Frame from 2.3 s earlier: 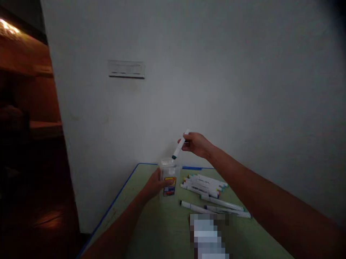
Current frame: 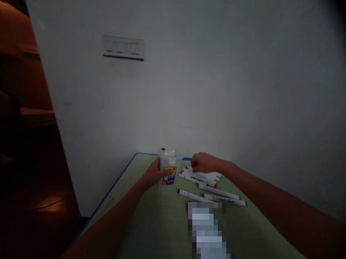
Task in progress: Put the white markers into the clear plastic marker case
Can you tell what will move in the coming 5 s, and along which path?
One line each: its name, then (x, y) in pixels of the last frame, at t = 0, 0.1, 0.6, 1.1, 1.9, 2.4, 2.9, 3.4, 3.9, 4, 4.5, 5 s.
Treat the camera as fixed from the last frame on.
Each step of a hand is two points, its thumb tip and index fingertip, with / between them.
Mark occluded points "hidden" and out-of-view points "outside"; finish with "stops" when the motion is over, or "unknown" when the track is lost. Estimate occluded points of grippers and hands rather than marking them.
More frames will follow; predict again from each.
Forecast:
white marker with bright green cap: (219, 192) (219, 192) (206, 183) (185, 133) (166, 164) stops
white marker with purple cap: (224, 199) (224, 199) (224, 199) (224, 199) (224, 199) (224, 199) (220, 195) (212, 180) (198, 131) (183, 137) (170, 160) (170, 162)
right hand: (195, 170)/(193, 170) (203, 184)/(200, 183) (200, 182)/(194, 181) (189, 115)/(189, 117) (169, 153)/(166, 150) (184, 152)/(183, 148) (211, 194)/(208, 196) (208, 183)/(205, 180) (207, 116)/(204, 118) (188, 119)/(186, 123) (172, 148)/(170, 149) (171, 152)/(171, 150)

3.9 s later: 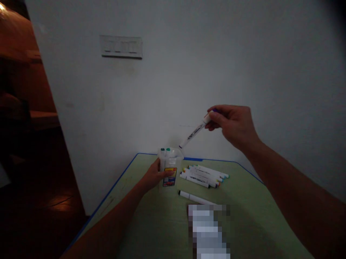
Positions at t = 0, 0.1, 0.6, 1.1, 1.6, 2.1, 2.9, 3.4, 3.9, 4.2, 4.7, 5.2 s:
white marker with purple cap: (198, 129) (182, 137) (169, 161) stops
white marker with orange cap: hidden hidden hidden hidden hidden hidden (199, 176) (200, 175) (198, 169) (197, 169) (202, 169) (198, 176)
right hand: (207, 113)/(204, 116) (187, 118)/(186, 122) (172, 148)/(170, 149) (171, 152)/(171, 150) (201, 165)/(201, 169) (207, 185)/(203, 184) (218, 182)/(212, 182) (218, 182)/(215, 181) (211, 172)/(206, 167) (212, 171)/(206, 167) (212, 168)/(212, 168) (214, 183)/(212, 182)

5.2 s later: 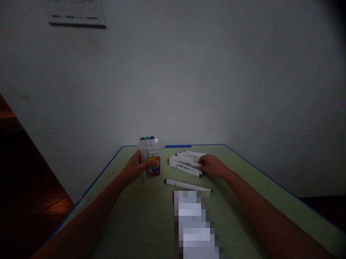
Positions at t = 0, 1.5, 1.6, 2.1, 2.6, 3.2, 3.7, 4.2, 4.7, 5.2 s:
white marker with orange cap: (186, 163) (186, 162) (186, 162) (186, 162) (186, 162) (186, 162) (187, 161) (187, 160) (195, 138) (160, 133)
right hand: (202, 167)/(200, 167) (201, 167)/(200, 166) (201, 167)/(200, 166) (201, 167)/(200, 166) (200, 167)/(200, 167) (201, 166)/(199, 166) (200, 165)/(199, 164) (200, 164)/(199, 164) (212, 135)/(213, 136) (164, 112)/(164, 114)

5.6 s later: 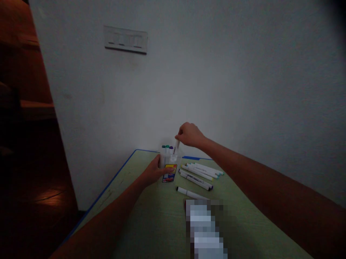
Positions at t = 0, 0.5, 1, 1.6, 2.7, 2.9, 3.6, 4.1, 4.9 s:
white marker with orange cap: (177, 147) (175, 160) stops
white marker with dark blue cap: (196, 178) (196, 178) (196, 178) (196, 178) (198, 177) (198, 172) (209, 164) (210, 164) (205, 160)
right hand: (177, 137)/(179, 137) (176, 143)/(173, 144) (172, 151)/(169, 151) (169, 149)/(168, 148) (206, 183)/(207, 185) (207, 179)/(207, 181) (208, 170)/(206, 171) (207, 168)/(207, 169) (212, 164)/(211, 166)

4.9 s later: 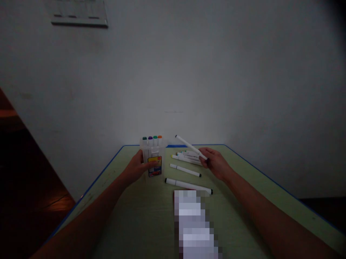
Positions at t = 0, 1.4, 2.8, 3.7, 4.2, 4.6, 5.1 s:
white marker with dark blue cap: (191, 147) (187, 156) stops

